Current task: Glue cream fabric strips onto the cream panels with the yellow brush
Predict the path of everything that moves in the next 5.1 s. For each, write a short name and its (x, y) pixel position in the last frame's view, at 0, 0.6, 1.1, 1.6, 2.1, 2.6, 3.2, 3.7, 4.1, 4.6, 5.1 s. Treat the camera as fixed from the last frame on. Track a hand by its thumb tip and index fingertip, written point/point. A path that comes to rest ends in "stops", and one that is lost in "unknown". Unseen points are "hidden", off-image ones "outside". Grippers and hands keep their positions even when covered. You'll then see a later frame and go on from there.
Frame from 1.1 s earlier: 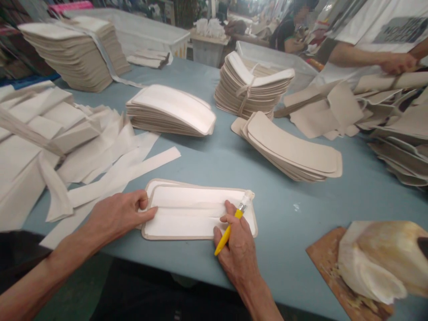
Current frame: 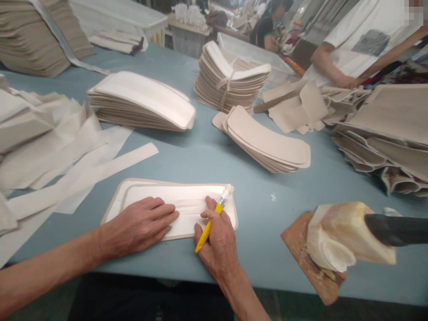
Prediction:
yellow brush: (213, 220) (213, 220) (213, 221) (213, 220) (212, 222) (213, 222) (213, 219) (230, 219) (225, 218) (222, 218) (220, 222)
right hand: (203, 227)/(200, 218) (203, 227)/(200, 218) (202, 226)/(199, 219) (202, 226)/(199, 220) (201, 226)/(198, 220) (200, 227)/(198, 220) (204, 226)/(201, 214) (216, 221)/(215, 208) (215, 225)/(213, 212) (213, 226)/(210, 212) (205, 225)/(207, 216)

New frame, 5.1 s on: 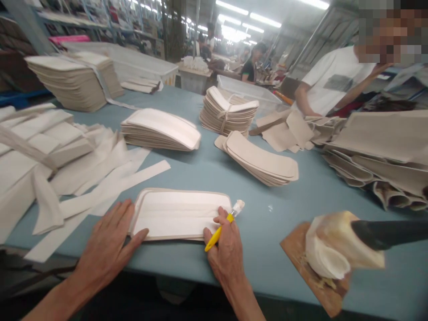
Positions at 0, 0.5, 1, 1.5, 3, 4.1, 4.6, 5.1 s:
yellow brush: (223, 226) (195, 242) (200, 235) (206, 261) (169, 320) outside (206, 319) (207, 307)
left hand: (141, 231)/(136, 204) (102, 235)/(107, 216) (91, 257)/(112, 247) (113, 252)/(124, 244) (121, 280)/(160, 259) (166, 283)/(160, 306) (173, 292)/(159, 317) (155, 271)/(145, 308)
right hand: (210, 230)/(212, 221) (178, 240)/(176, 235) (188, 232)/(187, 227) (194, 277)/(190, 277) (153, 315)/(153, 297) outside (181, 317)/(184, 312) (182, 306)/outside

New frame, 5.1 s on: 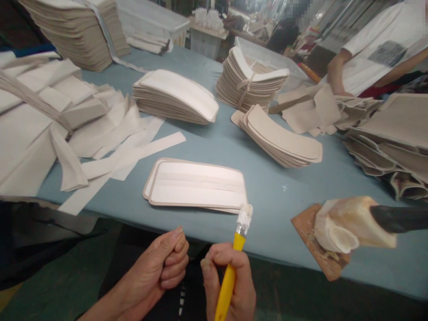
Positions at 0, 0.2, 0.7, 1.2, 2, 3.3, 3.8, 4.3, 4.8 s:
yellow brush: (233, 261) (218, 265) (195, 253) (207, 244) (208, 242) (256, 244) (241, 211) (229, 195) (250, 188)
left hand: (185, 229)/(173, 258) (179, 226)/(165, 260) (182, 247)/(174, 273) (180, 245)/(166, 281) (205, 257)/(192, 290) (173, 278)/(179, 259) (159, 212)/(153, 184) (156, 190)/(152, 176) (164, 177)/(156, 165)
right hand: (210, 259)/(213, 270) (200, 263)/(197, 269) (169, 252)/(174, 235) (190, 229)/(185, 231) (202, 236)/(189, 233) (248, 238)/(237, 224) (219, 213)/(227, 204) (212, 197)/(215, 190) (238, 186)/(241, 180)

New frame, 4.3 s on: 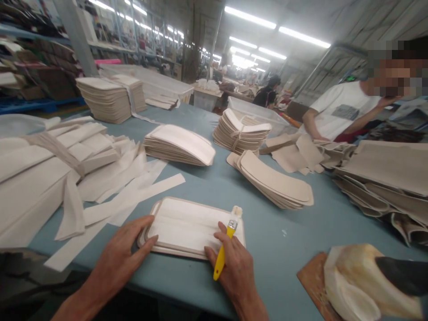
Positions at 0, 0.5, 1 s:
yellow brush: (227, 243) (250, 235) (249, 248)
cream panel with glued strip: (194, 228) (197, 229) (202, 227)
cream panel with centre seam: (189, 232) (194, 234) (200, 234)
left hand: (153, 238)/(151, 220) (163, 223)/(157, 208) (207, 204)/(202, 206)
right hand: (210, 246)/(213, 238) (237, 232)/(240, 225) (225, 253)/(239, 240)

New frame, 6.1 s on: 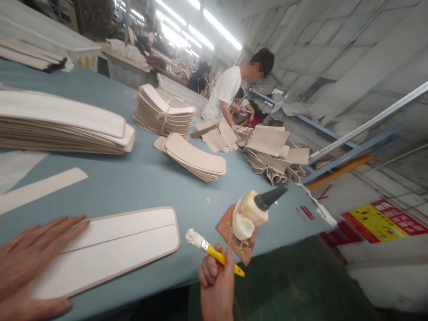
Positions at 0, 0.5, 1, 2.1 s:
yellow brush: (214, 252) (202, 260) (105, 287) (72, 262)
cream panel with centre seam: hidden (110, 249) (112, 251) (99, 253)
right hand: (231, 246)/(215, 251) (211, 258)/(195, 257) (98, 285)/(97, 292) (71, 249)/(78, 269)

